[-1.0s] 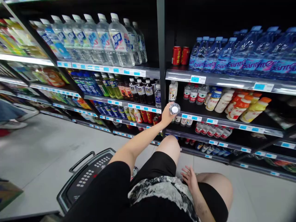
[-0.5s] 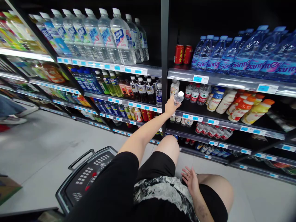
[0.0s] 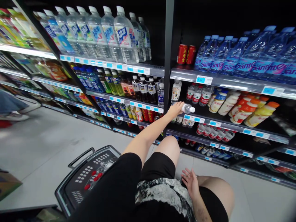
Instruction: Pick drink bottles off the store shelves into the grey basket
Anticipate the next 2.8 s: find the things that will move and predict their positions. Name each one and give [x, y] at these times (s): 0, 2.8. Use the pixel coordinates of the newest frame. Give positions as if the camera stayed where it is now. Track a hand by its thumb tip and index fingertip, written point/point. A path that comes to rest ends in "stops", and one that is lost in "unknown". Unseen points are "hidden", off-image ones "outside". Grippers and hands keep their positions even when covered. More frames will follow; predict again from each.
clear bottle with white cap and white label: [185, 109] [190, 131]
left hand: [181, 111]/[184, 103] [187, 142]/[186, 137]
right hand: [192, 169]/[186, 169] [180, 157]/[177, 159]

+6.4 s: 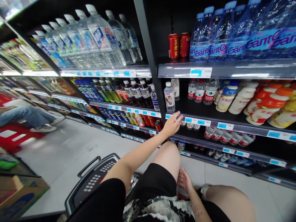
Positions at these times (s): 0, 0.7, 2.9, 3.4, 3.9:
clear bottle with white cap and white label: [170, 97] [170, 95] [170, 90] stops
clear bottle with white cap and white label: [176, 89] [176, 89] hidden [185, 95] [185, 108]
left hand: [180, 124]/[183, 117] [174, 104]/[173, 86] unknown

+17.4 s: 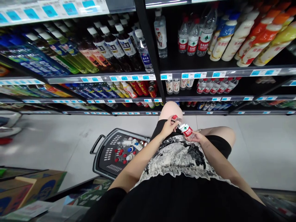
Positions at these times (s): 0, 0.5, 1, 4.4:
small water bottle with red cap and red label: [185, 128] [192, 124] [191, 123] [194, 48]
left hand: [179, 122]/[176, 117] [197, 126]/[194, 122] [193, 118]/[191, 120] [195, 42]/[198, 24]
right hand: [190, 132]/[184, 133] [195, 133]/[189, 132] [196, 125]/[186, 128] [227, 130]/[234, 132]

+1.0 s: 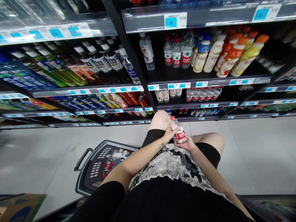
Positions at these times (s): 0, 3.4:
small water bottle with red cap and red label: [179, 131] [176, 63]
left hand: [181, 127]/[180, 128] [176, 58]/[178, 43]
right hand: [184, 133]/[175, 137] [216, 136]/[223, 138]

